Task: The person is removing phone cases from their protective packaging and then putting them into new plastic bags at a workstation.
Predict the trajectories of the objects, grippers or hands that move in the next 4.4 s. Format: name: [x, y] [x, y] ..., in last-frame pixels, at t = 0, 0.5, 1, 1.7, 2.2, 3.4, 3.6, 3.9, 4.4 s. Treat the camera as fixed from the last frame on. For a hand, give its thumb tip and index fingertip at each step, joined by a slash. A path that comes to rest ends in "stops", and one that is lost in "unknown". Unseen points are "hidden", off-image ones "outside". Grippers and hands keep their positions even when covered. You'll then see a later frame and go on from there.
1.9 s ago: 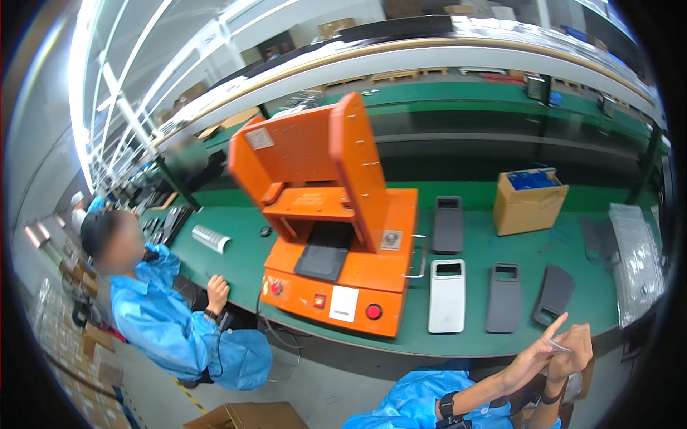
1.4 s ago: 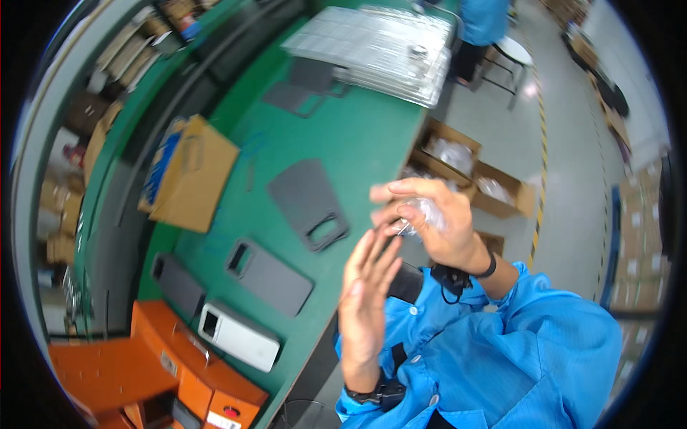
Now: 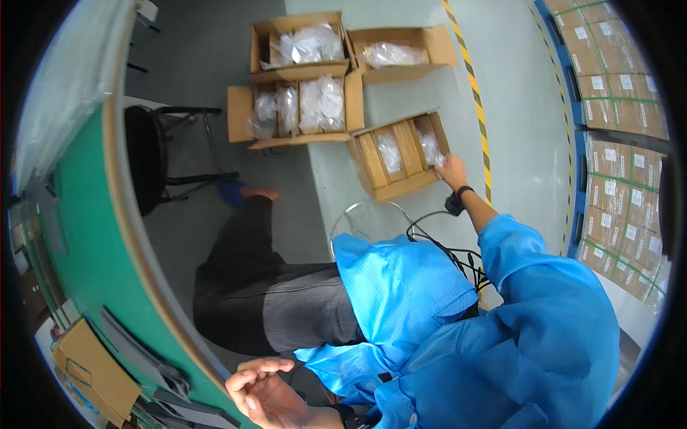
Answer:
small clear plastic bag: [437, 160] [430, 143] [419, 144] hidden hidden hidden hidden hidden hidden
stack of dark gray phone case panels: [145, 352] [145, 352] [145, 352] [145, 352] [145, 337] [120, 368] [135, 340] [139, 336] [159, 359]
left hand: [241, 401]/[251, 368] [253, 380]/[260, 345] [265, 350]/[265, 323] [222, 394]/[201, 393] [182, 339]/[183, 353] [171, 383]/[146, 398] [168, 361]/[150, 360] [169, 360]/[150, 367] [172, 354]/[160, 355]
right hand: [438, 169]/[447, 163] [428, 156]/[426, 149] [414, 155]/[418, 155] [157, 304]/[144, 282] [130, 330]/[99, 294] [104, 344]/[80, 316] [115, 323]/[97, 289] [134, 315]/[85, 281] [164, 367]/[143, 355]

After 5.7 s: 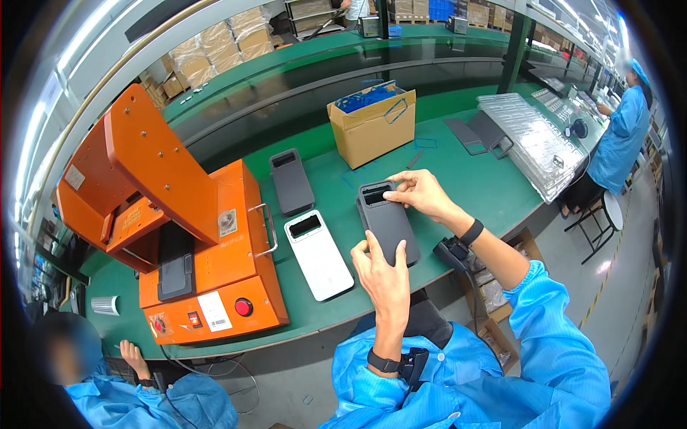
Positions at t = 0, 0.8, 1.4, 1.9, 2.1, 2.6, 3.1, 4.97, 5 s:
stack of dark gray phone case panels: [388, 223] [373, 225] [383, 223] [385, 223] [385, 223] [386, 224] [386, 224] [388, 230] [388, 231]
single gray phone case panel: [489, 133] [489, 133] [489, 133] [487, 119] [481, 120] [470, 136] [475, 149] hidden hidden
single gray phone case panel: [465, 135] [465, 135] [465, 135] [465, 135] [465, 135] [469, 138] [475, 150] hidden hidden
left hand: [403, 244]/[369, 230] [406, 247]/[371, 229] [408, 249]/[379, 227] [411, 251]/[382, 229] [412, 251]/[384, 227] [419, 248]/[383, 223] [417, 245]/[393, 227] [416, 262]/[380, 244] [418, 263]/[382, 245]
right hand: [386, 196]/[389, 181] [370, 200]/[370, 189] [471, 154]/[473, 151] [502, 150]/[502, 144] [486, 152]/[484, 145] [483, 160]/[483, 153] [504, 159]/[498, 153] [392, 189]/[391, 180] [393, 189]/[392, 181]

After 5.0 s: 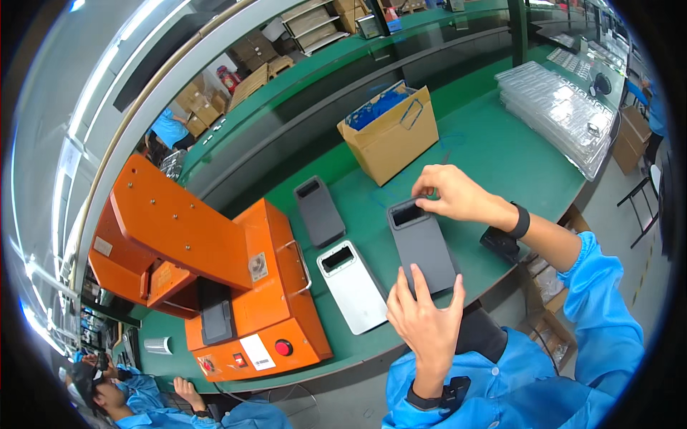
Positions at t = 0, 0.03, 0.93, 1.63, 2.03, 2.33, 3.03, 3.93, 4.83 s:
stack of dark gray phone case panels: [422, 248] [422, 249] [420, 243] [443, 217] [445, 216] [446, 214] [458, 219] [448, 238] [438, 245]
left hand: [454, 280]/[412, 268] [456, 280]/[415, 269] [455, 271]/[424, 264] [471, 256]/[440, 244] [473, 263]/[443, 247] unknown
right hand: [418, 204]/[415, 194] [419, 204]/[416, 195] [407, 216]/[401, 203] [427, 196]/[413, 185] [430, 196]/[425, 188] [429, 195]/[420, 190] [451, 187]/[438, 177] [440, 214]/[427, 206] [416, 214]/[402, 210]

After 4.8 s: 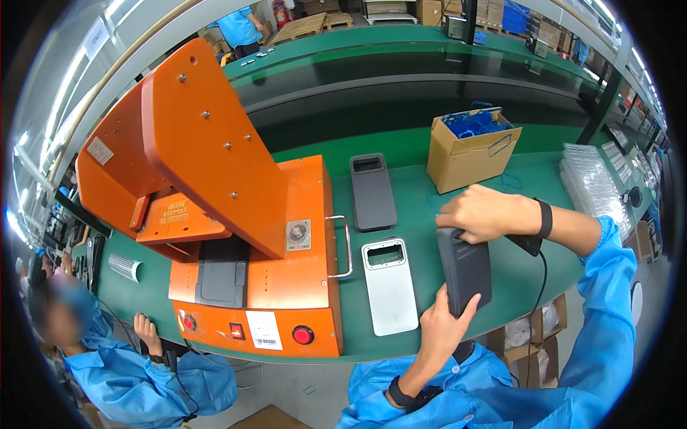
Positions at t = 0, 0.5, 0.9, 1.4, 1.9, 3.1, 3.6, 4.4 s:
stack of dark gray phone case panels: [465, 268] [434, 226] [436, 221] [443, 215] [420, 191] [413, 186] [414, 186] [427, 176]
left hand: [476, 296]/[451, 285] [469, 298]/[445, 273] [470, 299]/[454, 279] [469, 299]/[457, 282] [470, 299]/[459, 284] [471, 302]/[463, 286] [472, 304]/[465, 290] [478, 297]/[470, 284]
right hand: [466, 236]/[456, 227] [419, 189]/[411, 187] [419, 184]/[414, 180] [434, 184]/[432, 176] [408, 166]/[404, 160] [411, 160]/[411, 144] [415, 159]/[409, 152] [421, 155]/[417, 148]

